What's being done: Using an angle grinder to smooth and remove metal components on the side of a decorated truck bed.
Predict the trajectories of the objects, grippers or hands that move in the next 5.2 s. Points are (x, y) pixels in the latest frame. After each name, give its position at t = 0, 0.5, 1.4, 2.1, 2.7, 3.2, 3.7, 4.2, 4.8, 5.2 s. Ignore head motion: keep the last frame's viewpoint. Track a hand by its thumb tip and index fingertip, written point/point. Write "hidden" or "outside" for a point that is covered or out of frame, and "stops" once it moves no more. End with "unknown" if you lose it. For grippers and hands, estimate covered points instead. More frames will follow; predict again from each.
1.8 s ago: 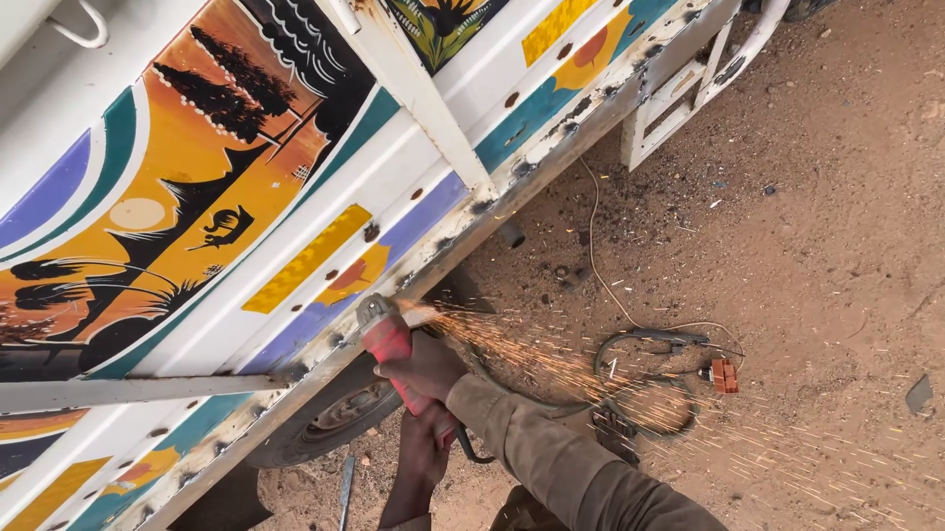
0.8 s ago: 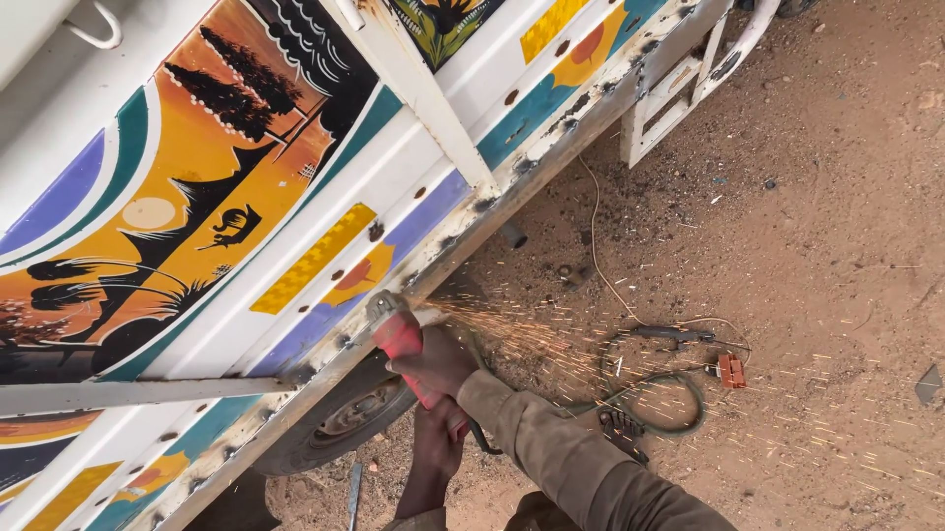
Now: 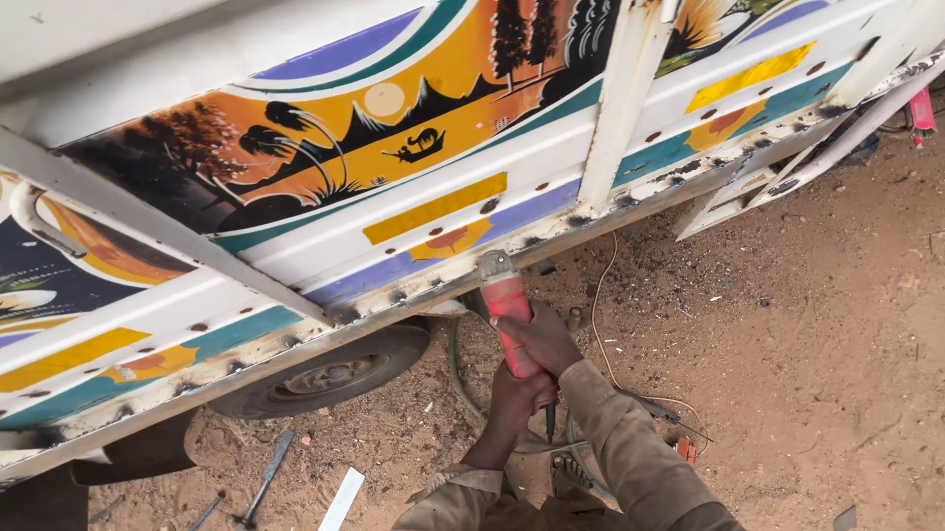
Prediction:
red angle grinder: (511, 310) (512, 315) (519, 316) (561, 300) (595, 293) (555, 314) (581, 293) (645, 289) (648, 252) (636, 251)
left hand: (550, 375)/(545, 362) (552, 383)/(549, 367) (553, 387)/(549, 378) (606, 366)/(600, 353) (625, 370)/(620, 361) (588, 390)/(581, 375) (609, 363)/(602, 353) (665, 361)/(658, 345) (684, 319)/(676, 304) (678, 317)/(671, 306)
right hand: (497, 323)/(503, 315) (501, 325)/(513, 318) (506, 326)/(520, 322) (548, 308)/(558, 301) (587, 296)/(591, 297) (543, 327)/(548, 316) (573, 301)/(573, 295) (633, 296)/(631, 295) (636, 263)/(647, 256) (627, 261)/(633, 256)

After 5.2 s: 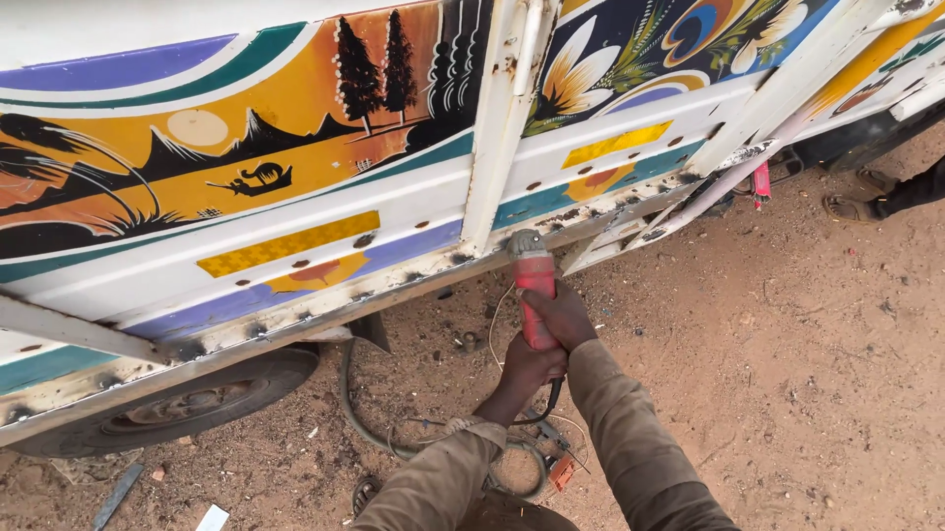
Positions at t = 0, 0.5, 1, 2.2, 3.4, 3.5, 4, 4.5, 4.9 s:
red angle grinder: (536, 288) (512, 299) (532, 284) (523, 401) (568, 286) (567, 286) (568, 277) (595, 253) (580, 289)
left hand: (566, 354)/(562, 344) (543, 367)/(537, 358) (490, 356)/(482, 352) (530, 481)/(504, 446) (570, 347)/(549, 320) (571, 348)/(549, 319) (574, 340)/(550, 305) (588, 311)/(559, 294) (585, 354)/(562, 315)
right hand: (526, 296)/(535, 291) (509, 301)/(522, 302) (491, 287)/(497, 293) (524, 382)/(523, 376) (560, 291)/(557, 281) (560, 290)/(558, 279) (562, 276)/(556, 269) unknown

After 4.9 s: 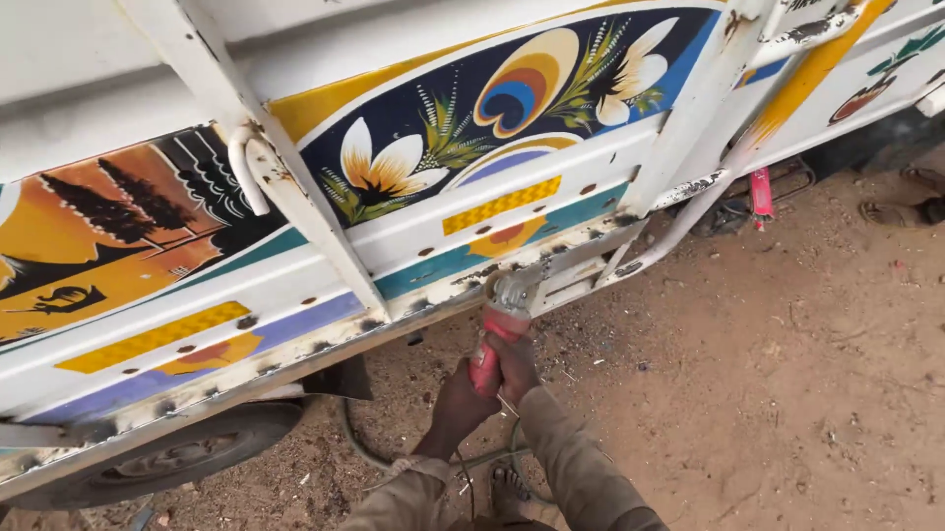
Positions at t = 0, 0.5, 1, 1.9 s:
red angle grinder: (499, 330) (514, 332) (536, 329) (512, 341)
left hand: (500, 405)/(479, 361) (512, 403)/(490, 368) (529, 398)/(506, 356) unknown
right hand: (487, 336)/(489, 324) (504, 332)/(504, 322) (528, 326)/(527, 315) (522, 321)/(520, 316)

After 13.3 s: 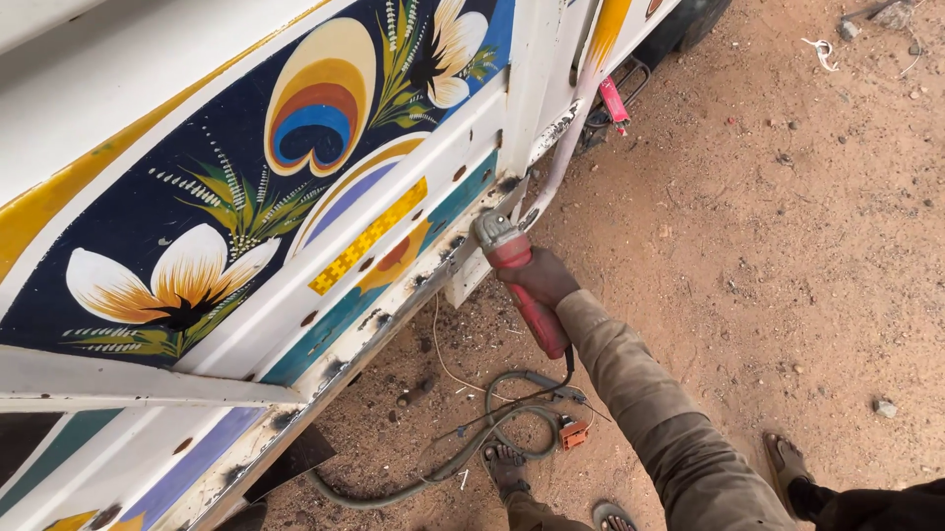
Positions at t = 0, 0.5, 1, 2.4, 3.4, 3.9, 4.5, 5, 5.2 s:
red angle grinder: (520, 280) (493, 318) (482, 335) (480, 316) (461, 364) (447, 377) (451, 364) (458, 360) (480, 335)
right hand: (502, 276)/(512, 265) (474, 320)/(485, 309) (460, 340)/(474, 320) (455, 317)/(477, 300) (446, 379)/(456, 353) (432, 394)/(447, 367) (433, 379)/(441, 364) (441, 372)/(445, 355) (462, 341)/(465, 330)

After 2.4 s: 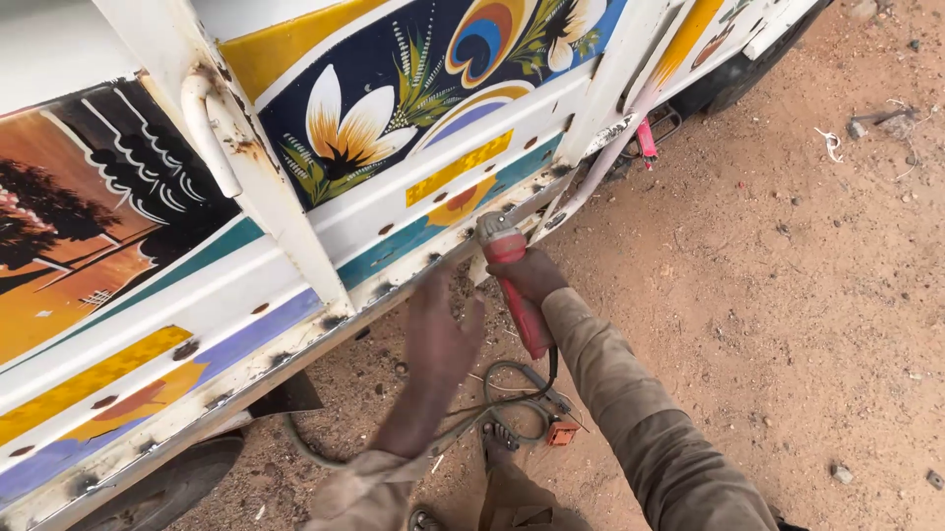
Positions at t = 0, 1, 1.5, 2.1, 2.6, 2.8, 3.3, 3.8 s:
red angle grinder: (512, 277) (489, 312) (473, 322) (479, 311) (485, 310) (509, 294) (542, 265) (565, 258)
left hand: (503, 328)/(477, 286) (535, 357)/(478, 332) (522, 371)/(458, 343) (507, 364)/(455, 335) (518, 361)/(464, 332) (532, 348)/(482, 320) (570, 319)/(521, 293) (587, 311)/(545, 281)
right hand: (492, 270)/(511, 265) (473, 322)/(483, 305) (459, 330)/(473, 315) (462, 318)/(468, 311) (470, 315)/(474, 306) (493, 294)/(494, 289) (527, 264)/(529, 262) (551, 255)/(550, 255)

